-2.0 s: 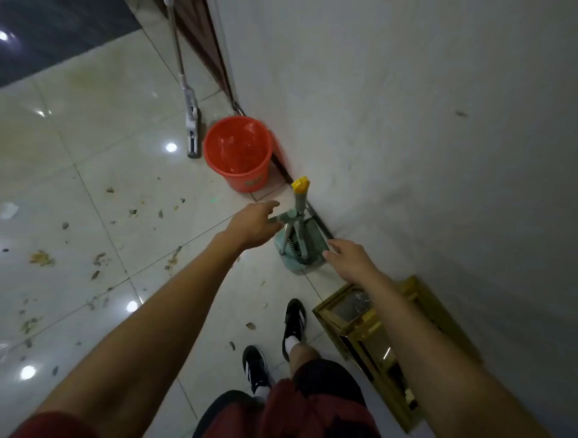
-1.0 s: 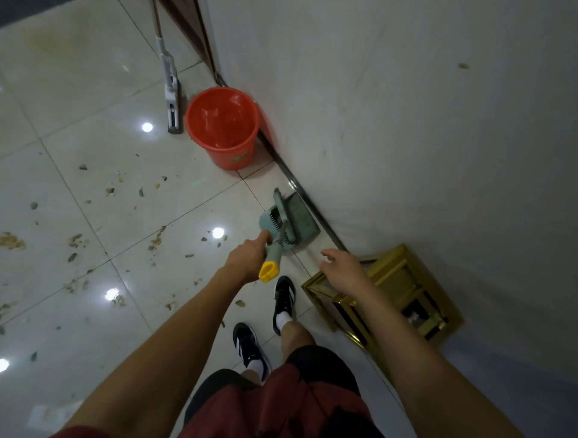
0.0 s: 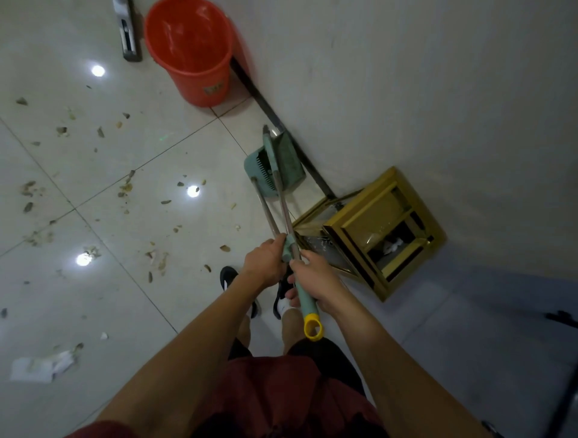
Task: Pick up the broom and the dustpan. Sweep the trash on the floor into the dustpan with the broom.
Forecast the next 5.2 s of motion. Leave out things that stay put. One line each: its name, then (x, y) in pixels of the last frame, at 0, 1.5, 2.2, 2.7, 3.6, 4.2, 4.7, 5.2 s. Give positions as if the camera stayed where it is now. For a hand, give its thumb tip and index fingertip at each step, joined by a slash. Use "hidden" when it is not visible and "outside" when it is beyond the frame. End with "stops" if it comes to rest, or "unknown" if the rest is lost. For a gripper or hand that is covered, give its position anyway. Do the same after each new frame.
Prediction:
green broom with yellow-tipped handle: (284, 212) (273, 193) (262, 201) (213, 250) (166, 325) (204, 346) (55, 377) (16, 401)
green long-handled dustpan: (274, 169) (196, 197) (177, 248) (145, 284) (72, 371) (93, 383) outside outside
left hand: (287, 260)/(284, 234) (197, 252)/(198, 235) (173, 285)/(165, 269) (129, 323)/(129, 310) (60, 404)/(64, 383) (68, 419)/(75, 398) outside outside
right hand: (295, 263)/(293, 252) (294, 239)/(297, 226) (279, 236)/(281, 231) (233, 286)/(240, 277) (196, 355)/(191, 351) (225, 380)/(223, 373) (85, 405)/(77, 408) (65, 420)/(51, 425)

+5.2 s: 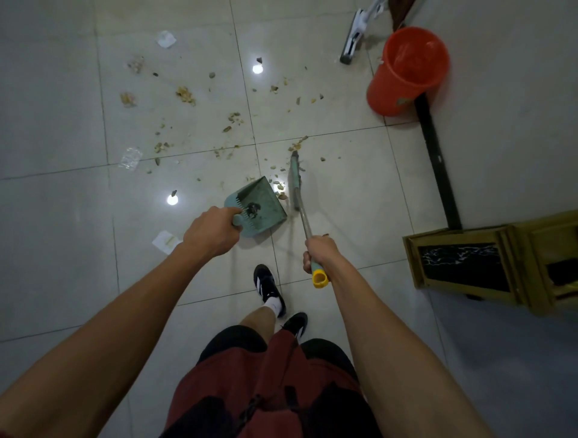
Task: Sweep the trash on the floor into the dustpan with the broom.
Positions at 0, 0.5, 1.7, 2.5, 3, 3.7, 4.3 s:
green broom with yellow-tipped handle: (303, 217) (361, 282) (215, 196) (194, 215) (141, 323) (145, 328) (183, 239)
green long-handled dustpan: (256, 210) (294, 259) (157, 205) (162, 263) (145, 391) (138, 410) (173, 303)
large crumpled white tissue: (166, 242) (166, 242) (166, 242) (166, 242) (166, 242) (166, 242) (133, 240)
left hand: (237, 224)/(242, 217) (270, 268)/(275, 258) (141, 223)/(147, 223) (154, 298)/(156, 294) (151, 430)/(152, 415) outside/(144, 433) (179, 333)/(178, 328)
right hand: (311, 251)/(304, 249) (363, 317)/(355, 315) (230, 220)/(226, 221) (229, 227)/(225, 224) (179, 309)/(176, 309) (183, 301)/(186, 297) (222, 211)/(220, 213)

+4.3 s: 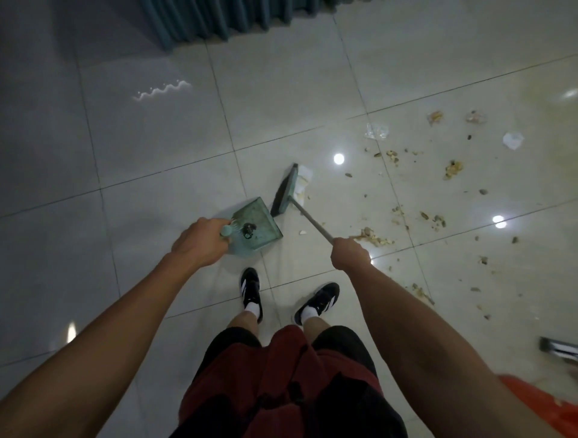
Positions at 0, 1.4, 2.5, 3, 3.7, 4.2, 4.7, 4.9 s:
green broom with yellow-tipped handle: (309, 218) (316, 288) (483, 294) (428, 237) (369, 167) (437, 222) (480, 262) (481, 247)
green long-handled dustpan: (252, 228) (248, 309) (422, 309) (382, 252) (319, 162) (385, 189) (438, 221) (440, 209)
large crumpled white tissue: (303, 182) (360, 247) (471, 240) (388, 194) (388, 194) (397, 204) (420, 227) (415, 219)
left hand: (226, 239)/(230, 237) (221, 326)/(230, 315) (394, 309)/(399, 311) (354, 255)/(356, 252) (295, 169)/(299, 170) (364, 189)/(368, 188) (419, 206)/(421, 208) (420, 194)/(422, 197)
right hand: (341, 252)/(338, 248) (357, 321)/(355, 312) (526, 332)/(515, 324) (467, 282)/(457, 272) (393, 204)/(392, 202) (452, 267)/(446, 263) (487, 310)/(482, 303) (484, 289)/(480, 284)

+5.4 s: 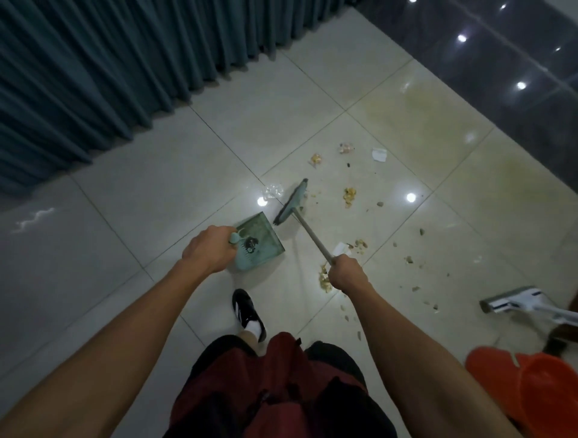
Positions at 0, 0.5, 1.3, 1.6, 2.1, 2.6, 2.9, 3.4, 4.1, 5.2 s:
green broom with yellow-tipped handle: (310, 231) (262, 187) (284, 173) (293, 194) (331, 241) (351, 255) (326, 220) (273, 159) (305, 114) (312, 124)
green long-handled dustpan: (255, 243) (212, 191) (235, 159) (236, 168) (272, 196) (306, 224) (276, 206) (227, 143) (266, 88) (280, 77)
clear plastic wrapper: (274, 191) (274, 191) (281, 188) (302, 210) (340, 248) (348, 257) stops
crumpled orange wrapper: (316, 159) (316, 159) (316, 159) (316, 159) (316, 159) (316, 159) (316, 159) (316, 159) (316, 159) (320, 105)
left hand: (229, 246)/(233, 247) (189, 197)/(195, 197) (215, 159)/(221, 158) (218, 165)/(225, 165) (255, 188)/(259, 191) (287, 210)/(288, 213) (252, 196)/(254, 197) (205, 135)/(209, 137) (246, 81)/(248, 82) (266, 64)/(271, 71)
right hand: (337, 271)/(333, 266) (292, 218)/(292, 217) (307, 203)/(306, 201) (313, 227)/(312, 225) (346, 281)/(344, 280) (354, 304)/(354, 300) (336, 269)/(336, 266) (288, 198)/(289, 196) (314, 147)/(316, 146) (311, 151)/(311, 155)

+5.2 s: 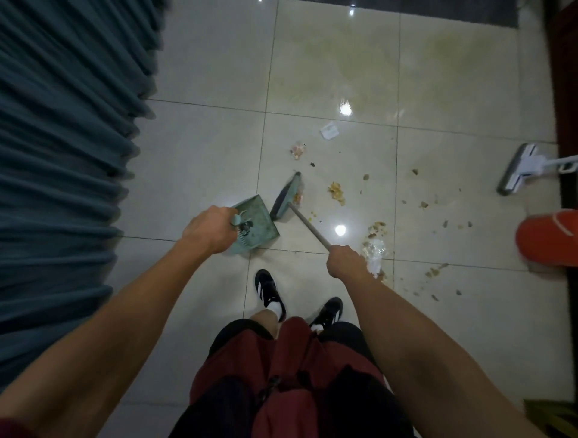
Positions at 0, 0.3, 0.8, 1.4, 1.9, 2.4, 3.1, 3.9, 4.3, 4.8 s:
green broom with yellow-tipped handle: (307, 223) (338, 246) (416, 302) (420, 279) (340, 205) (314, 134) (334, 110) (356, 165) (393, 217) (430, 259)
green long-handled dustpan: (252, 225) (284, 247) (371, 292) (375, 284) (285, 220) (270, 140) (281, 95) (303, 124) (355, 172) (401, 207)
small white paper square: (330, 131) (330, 131) (330, 131) (330, 131) (330, 131) (330, 131) (330, 131) (366, 147) (395, 185) (430, 227)
crumpled orange wrapper: (297, 197) (315, 213) (365, 247) hidden hidden hidden hidden hidden hidden hidden
crumpled pink wrapper: (297, 150) (297, 150) (297, 150) (297, 150) (297, 150) (297, 150) (312, 150) (346, 151) (379, 193) (423, 248)
clump of yellow food scraps: (336, 191) (336, 191) (336, 191) (336, 191) (336, 191) (336, 191) (336, 191) (345, 195) (376, 245) (370, 258)
left hand: (228, 227)/(236, 225) (263, 250)/(269, 247) (350, 287)/(355, 286) (351, 274)/(357, 276) (256, 213)/(264, 216) (239, 139)/(246, 139) (257, 87)/(264, 88) (285, 112)/(291, 116) (339, 156)/(346, 159) (388, 188)/(392, 189)
right hand: (338, 260)/(335, 256) (369, 288)/(365, 280) (442, 351)/(435, 344) (444, 334)/(437, 325) (368, 249)/(368, 243) (341, 173)/(340, 170) (357, 140)/(357, 141) (373, 205)/(370, 207) (402, 260)/(402, 260) (430, 299)/(427, 296)

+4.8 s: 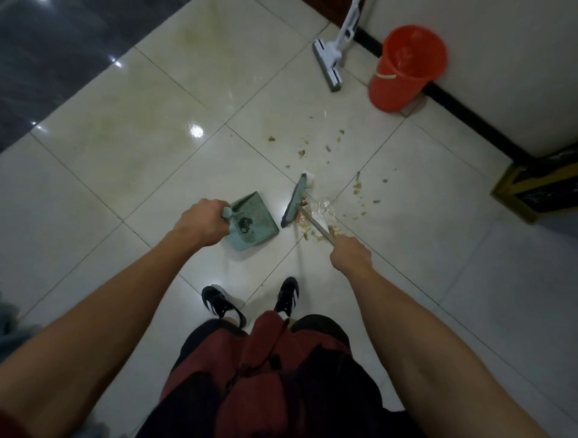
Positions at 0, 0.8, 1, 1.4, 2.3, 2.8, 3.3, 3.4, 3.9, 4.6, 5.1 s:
green broom with yellow-tipped handle: (314, 223) (225, 129) (207, 111) (204, 83) (259, 102) (283, 133) (285, 100) (284, 91) (299, 48) (307, 71) (300, 131)
green long-handled dustpan: (250, 222) (160, 133) (145, 111) (150, 80) (204, 61) (222, 75) (226, 56) (225, 48) (252, 17) (271, 20) (272, 51)
small white paper square: (309, 180) (302, 164) (302, 164) (302, 164) (302, 164) (302, 164) (302, 164) (302, 164) (302, 164) (302, 164) hidden
clump of yellow food scraps: (310, 229) (302, 213) stops
left hand: (225, 222)/(229, 219) (133, 136)/(136, 137) (119, 114)/(121, 116) (125, 83)/(123, 82) (184, 53)/(188, 55) (209, 61)/(212, 63) (208, 43)/(210, 43) (207, 37)/(207, 34) outside (258, 2)/(258, 0) (264, 33)/(266, 36)
right hand: (342, 251)/(341, 247) (253, 159)/(257, 161) (231, 138)/(236, 142) (226, 110)/(230, 110) (267, 133)/(272, 135) (275, 163)/(280, 165) (274, 141)/(281, 143) (276, 132)/(282, 133) (300, 78)/(301, 83) (301, 99)/(303, 104) (278, 153)/(282, 159)

